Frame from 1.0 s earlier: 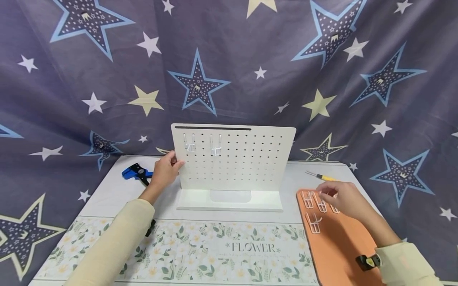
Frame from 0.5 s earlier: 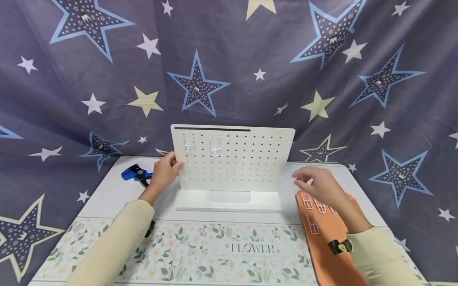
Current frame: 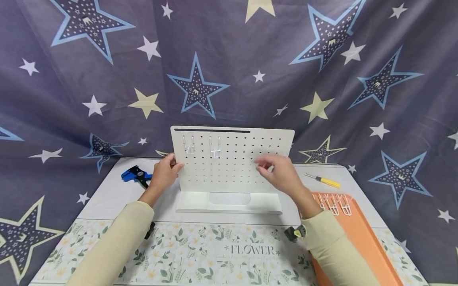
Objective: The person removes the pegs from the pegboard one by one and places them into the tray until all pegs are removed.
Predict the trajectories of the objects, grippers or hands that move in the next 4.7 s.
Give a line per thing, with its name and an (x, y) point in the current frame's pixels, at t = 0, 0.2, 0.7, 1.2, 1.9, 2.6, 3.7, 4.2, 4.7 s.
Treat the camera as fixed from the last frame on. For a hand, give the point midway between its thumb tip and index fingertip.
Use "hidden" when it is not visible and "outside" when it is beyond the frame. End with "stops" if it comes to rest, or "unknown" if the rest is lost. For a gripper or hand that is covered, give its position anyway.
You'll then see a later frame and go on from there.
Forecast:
white pegboard hook: (215, 149) (215, 149) (215, 149) (215, 149) (214, 148) (219, 154) (280, 165) (310, 180) (328, 201)
right hand: (252, 165) (239, 160) (217, 154) (212, 151) (212, 150) (216, 154) (278, 167) (306, 181) (323, 200)

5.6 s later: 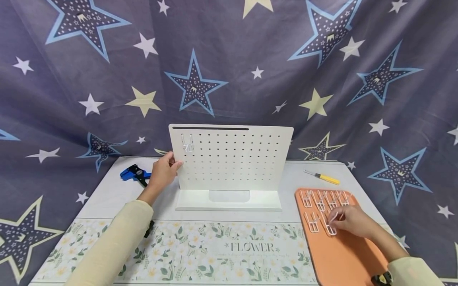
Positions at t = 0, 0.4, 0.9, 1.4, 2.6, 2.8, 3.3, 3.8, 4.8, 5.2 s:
right hand: (323, 223) (322, 225) (323, 225) (330, 210) (264, 165) (253, 163) (210, 151) (186, 146) (183, 145) (192, 149)

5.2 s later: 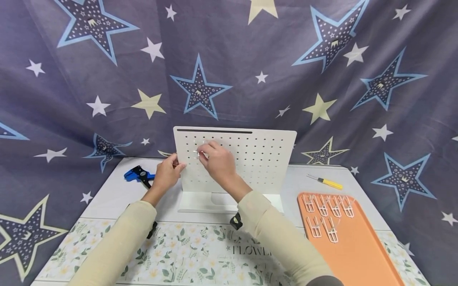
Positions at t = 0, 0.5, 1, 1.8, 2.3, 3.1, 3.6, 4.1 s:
white pegboard hook: (197, 152) (223, 159) (244, 168) (290, 179) (324, 192) (350, 224) (346, 230) hidden
right hand: (196, 151) (220, 160) (241, 170) (287, 180) (321, 192) (343, 222) (340, 228) unknown

